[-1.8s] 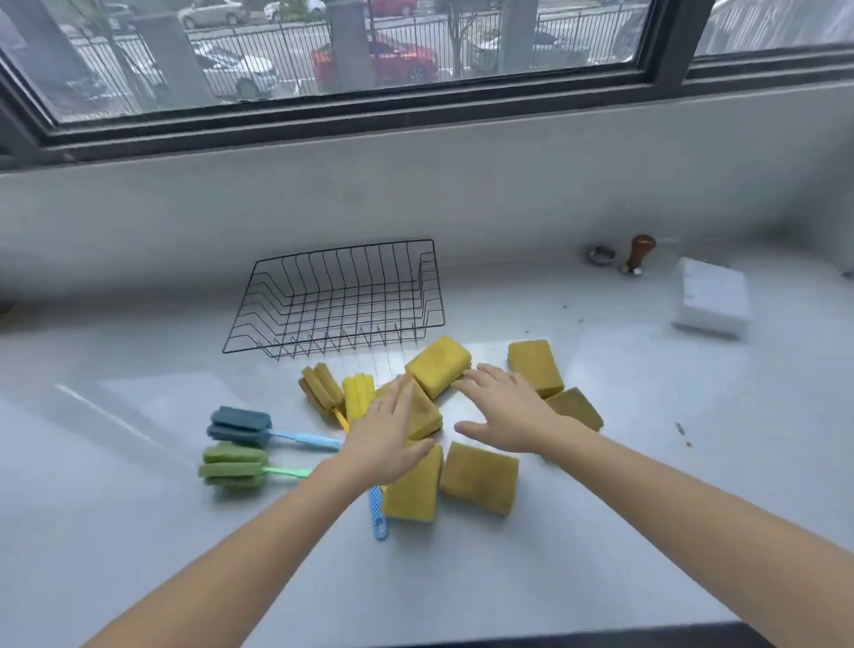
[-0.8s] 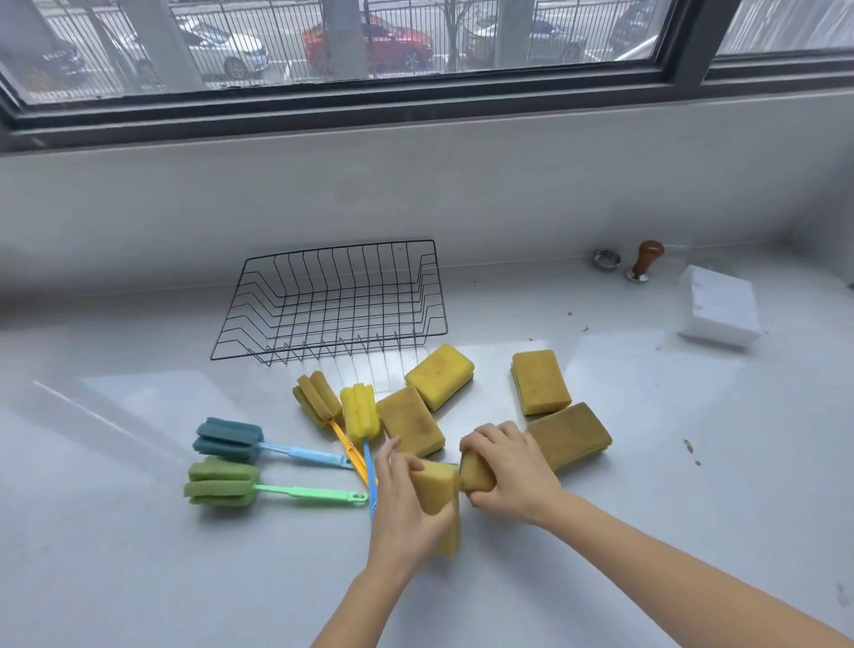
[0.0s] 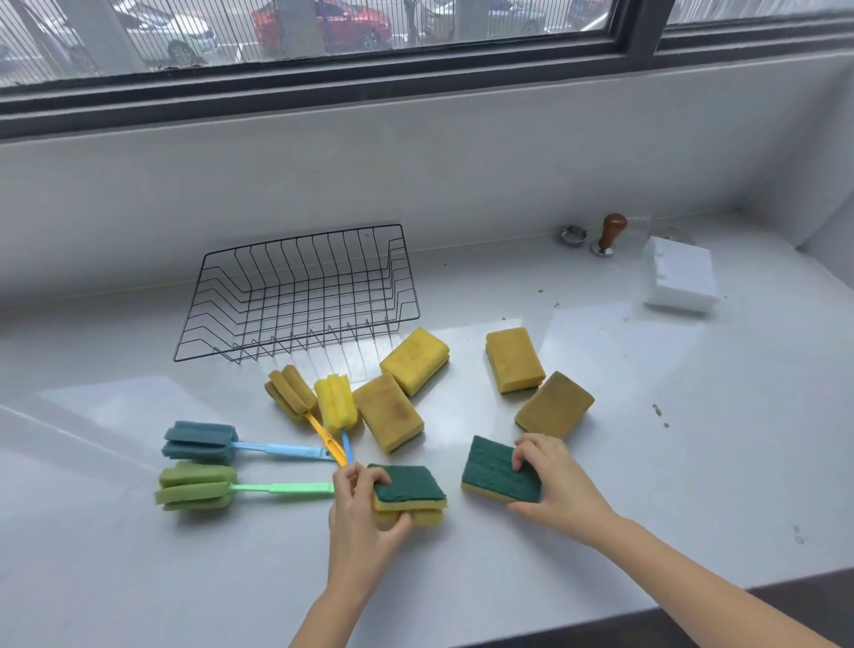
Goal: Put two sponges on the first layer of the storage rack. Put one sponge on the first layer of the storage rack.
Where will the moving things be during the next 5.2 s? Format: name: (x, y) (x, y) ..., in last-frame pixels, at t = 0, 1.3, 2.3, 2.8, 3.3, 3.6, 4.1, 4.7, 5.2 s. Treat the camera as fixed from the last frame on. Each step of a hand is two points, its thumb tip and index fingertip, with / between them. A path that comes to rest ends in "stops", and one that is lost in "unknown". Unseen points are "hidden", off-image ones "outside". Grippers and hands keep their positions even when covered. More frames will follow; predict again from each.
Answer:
yellow and green sponge: (407, 492) (293, 413) (246, 284) (260, 279) (252, 284) stops
yellow and green sponge: (502, 472) (367, 399) (295, 279) (298, 277) (298, 280) (296, 281) (302, 278) stops
left hand: (408, 517)/(392, 485) (278, 440)/(287, 420) (238, 302)/(245, 285) (248, 299)/(261, 284) (265, 311)/(265, 286) (274, 308)/(277, 281) (279, 306)/(274, 277) (248, 342)/(278, 342) (283, 351)/(287, 321)
right hand: (509, 507)/(518, 471) (398, 413)/(383, 399) (316, 284)/(295, 272) (313, 282)/(297, 269) (315, 283)/(295, 271) (306, 295)/(289, 280) (296, 286)/(289, 268) (389, 378)/(381, 364) (376, 452)/(372, 380)

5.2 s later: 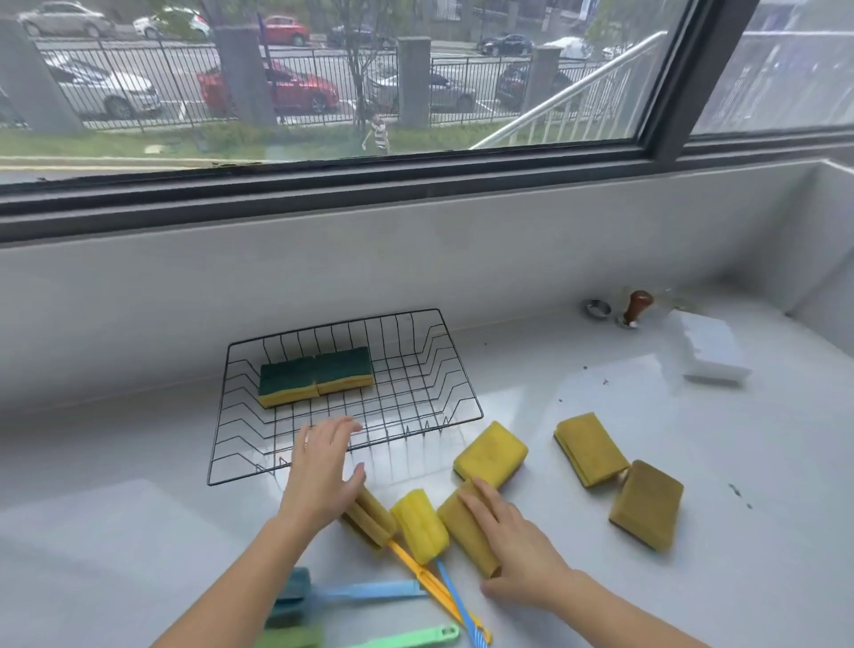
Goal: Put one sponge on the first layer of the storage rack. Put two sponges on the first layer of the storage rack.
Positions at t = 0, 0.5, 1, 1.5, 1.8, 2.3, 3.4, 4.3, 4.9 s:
yellow and green sponge: (471, 529) (462, 507) (432, 514) (406, 412) (396, 356) stops
left hand: (358, 467)/(359, 431) (435, 551)/(434, 484) (436, 555)/(421, 490) (401, 424)/(373, 370) (369, 386)/(355, 348) (365, 403)/(352, 359) (373, 367)/(348, 316) (510, 433)/(486, 371) (541, 465)/(515, 411)
right hand: (481, 580)/(460, 490) (468, 489)/(456, 500) (448, 506)/(451, 482) (413, 423)/(409, 398) (404, 361)/(390, 335) (408, 362)/(389, 341) (385, 368)/(377, 320) (504, 417)/(488, 363) (571, 431)/(562, 393)

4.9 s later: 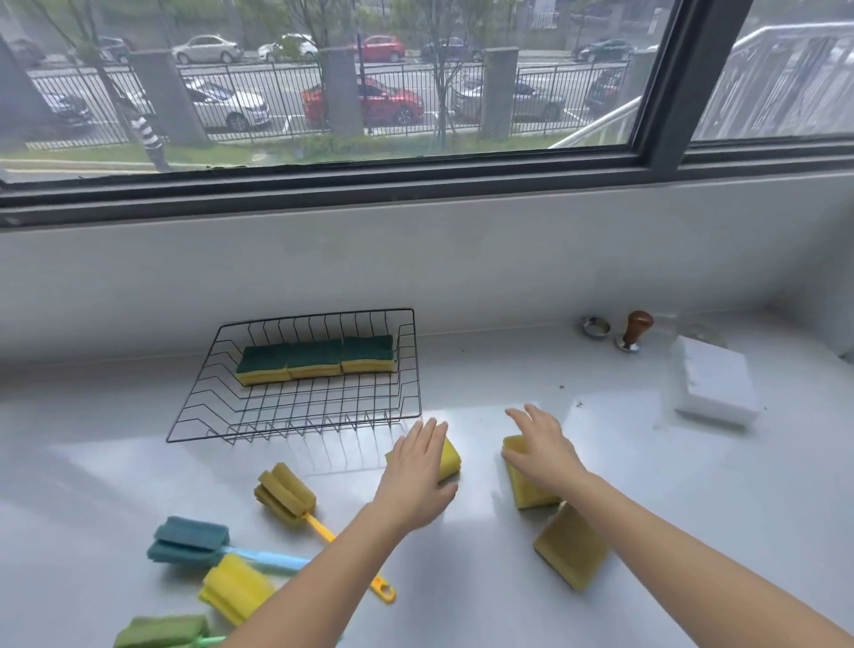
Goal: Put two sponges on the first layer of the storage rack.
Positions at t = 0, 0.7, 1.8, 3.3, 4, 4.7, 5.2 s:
yellow and green sponge: (435, 458) (435, 470) (400, 522) (246, 438) (262, 352) (264, 345) (257, 343)
yellow and green sponge: (530, 476) (491, 527) (499, 513) (284, 431) (289, 346) (294, 340) (292, 339)
left hand: (455, 475)/(443, 417) (449, 492)/(443, 444) (395, 560)/(380, 486) (231, 453)/(247, 406) (248, 360)/(261, 326) (249, 358)/(261, 332) (258, 358)/(264, 327)
right hand: (505, 448)/(509, 408) (482, 500)/(469, 485) (493, 539)/(500, 511) (307, 447)/(281, 437) (304, 354)/(288, 350) (302, 349)/(291, 344) (301, 358)/(292, 346)

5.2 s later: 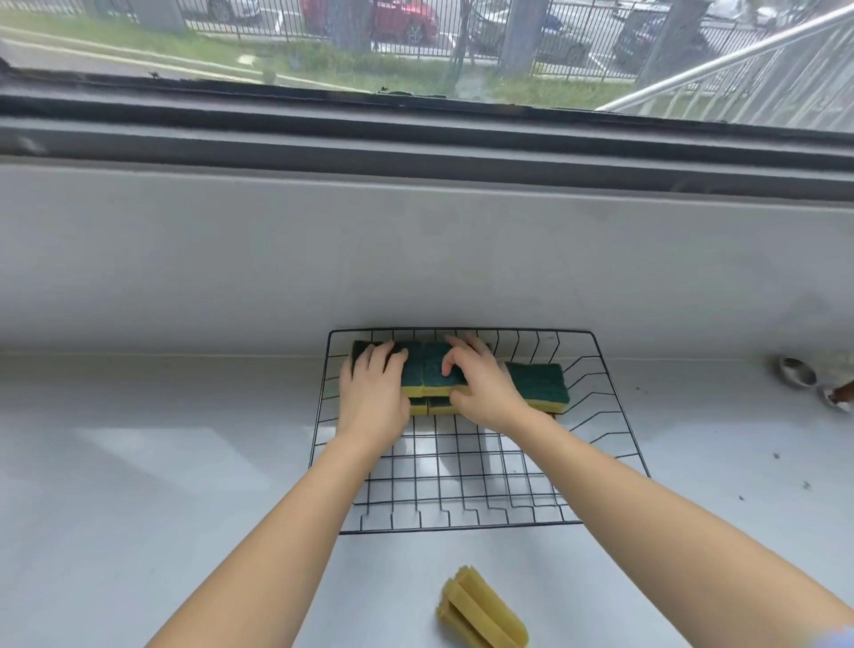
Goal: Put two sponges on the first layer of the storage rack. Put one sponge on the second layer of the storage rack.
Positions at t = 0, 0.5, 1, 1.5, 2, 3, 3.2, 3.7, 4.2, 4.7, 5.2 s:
yellow and green sponge: outside outside outside outside outside outside outside outside (671, 632) (566, 387) (536, 364)
left hand: (398, 390)/(403, 343) (473, 414)/(447, 336) (608, 582)/(597, 478) outside outside outside outside outside outside (549, 415)/(557, 383) (518, 374)/(522, 357)
right hand: (457, 394)/(446, 377) (480, 423)/(471, 361) (613, 567)/(605, 487) outside/(852, 633) outside outside outside outside outside/(711, 636) (606, 410)/(589, 384) (562, 387)/(552, 360)

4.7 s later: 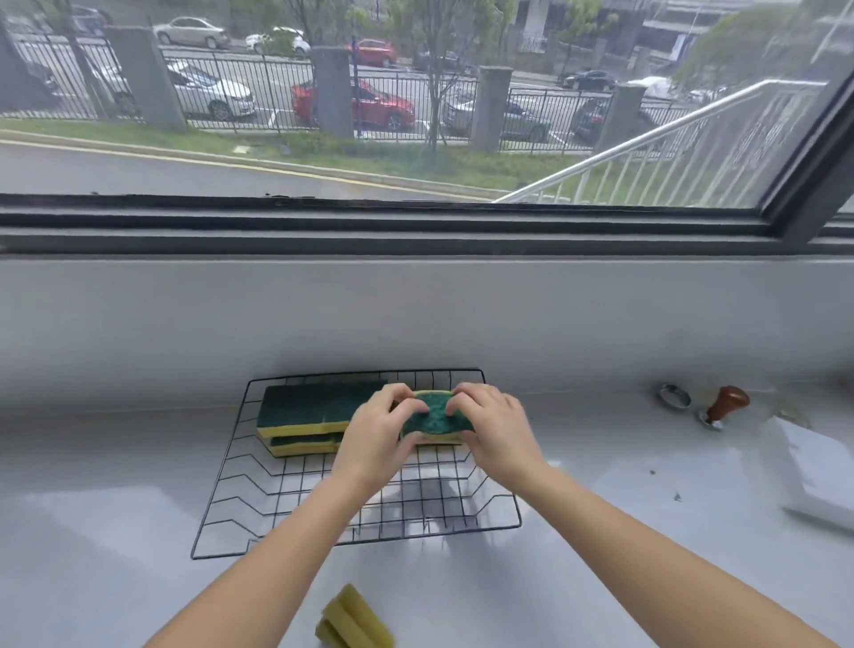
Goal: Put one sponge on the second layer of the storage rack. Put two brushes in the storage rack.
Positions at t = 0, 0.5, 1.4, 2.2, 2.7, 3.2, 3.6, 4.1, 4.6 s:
yellow and green sponge: (436, 415) (429, 400) stops
brown sponge brush with orange handle: (359, 625) (359, 625) (359, 625) outside outside outside outside outside outside
left hand: (417, 440)/(422, 411) (409, 409)/(413, 393) (435, 510)/(409, 446) outside outside outside outside outside outside
right hand: (467, 432)/(450, 411) (452, 418)/(442, 395) (446, 530)/(430, 472) outside outside outside outside outside outside

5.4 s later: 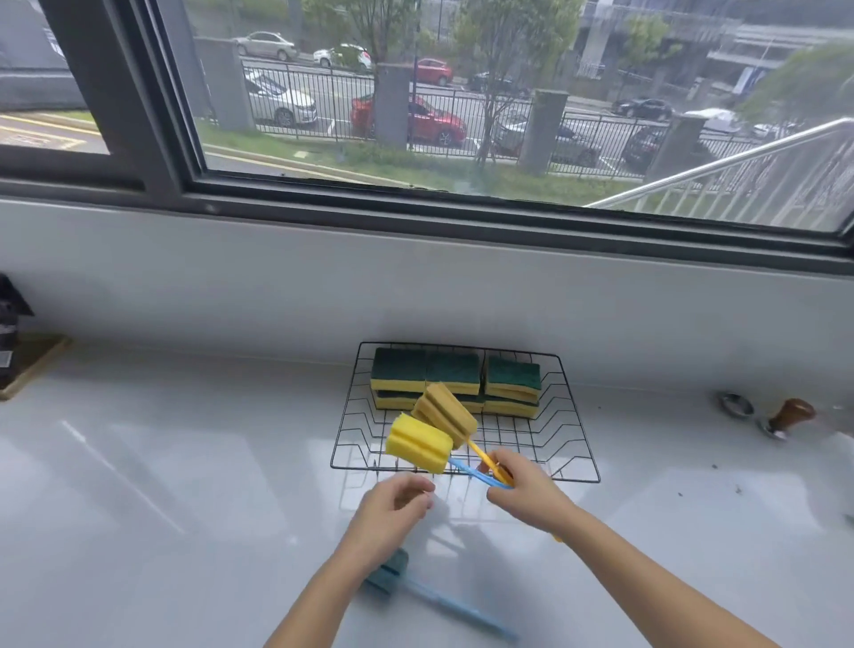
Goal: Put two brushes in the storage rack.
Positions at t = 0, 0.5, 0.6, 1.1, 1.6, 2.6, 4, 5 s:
brown sponge brush with orange handle: (474, 446) (434, 423) (435, 426) (434, 424) (439, 425) stops
yellow sponge brush with blue handle: (458, 465) (432, 447) (434, 448) (433, 451) (435, 454) (442, 454) stops
teal sponge brush with light blue handle: (410, 584) (410, 584) (410, 584) (410, 584) (410, 584) (410, 584) (415, 621) (438, 534)
green sponge brush with green handle: outside outside outside outside outside outside outside (405, 545)
left hand: (427, 498)/(437, 489) (395, 436)/(402, 391) (401, 444)/(410, 401) (402, 437)/(407, 414) (408, 435)/(409, 405) (420, 572)/(430, 569) outside (423, 571)/(433, 543)
right hand: (492, 491)/(482, 478) (461, 450)/(448, 440) (463, 450)/(447, 439) (461, 443)/(455, 434) (463, 454)/(457, 433) (443, 513)/(431, 513) outside/(433, 647) (433, 552)/(421, 549)

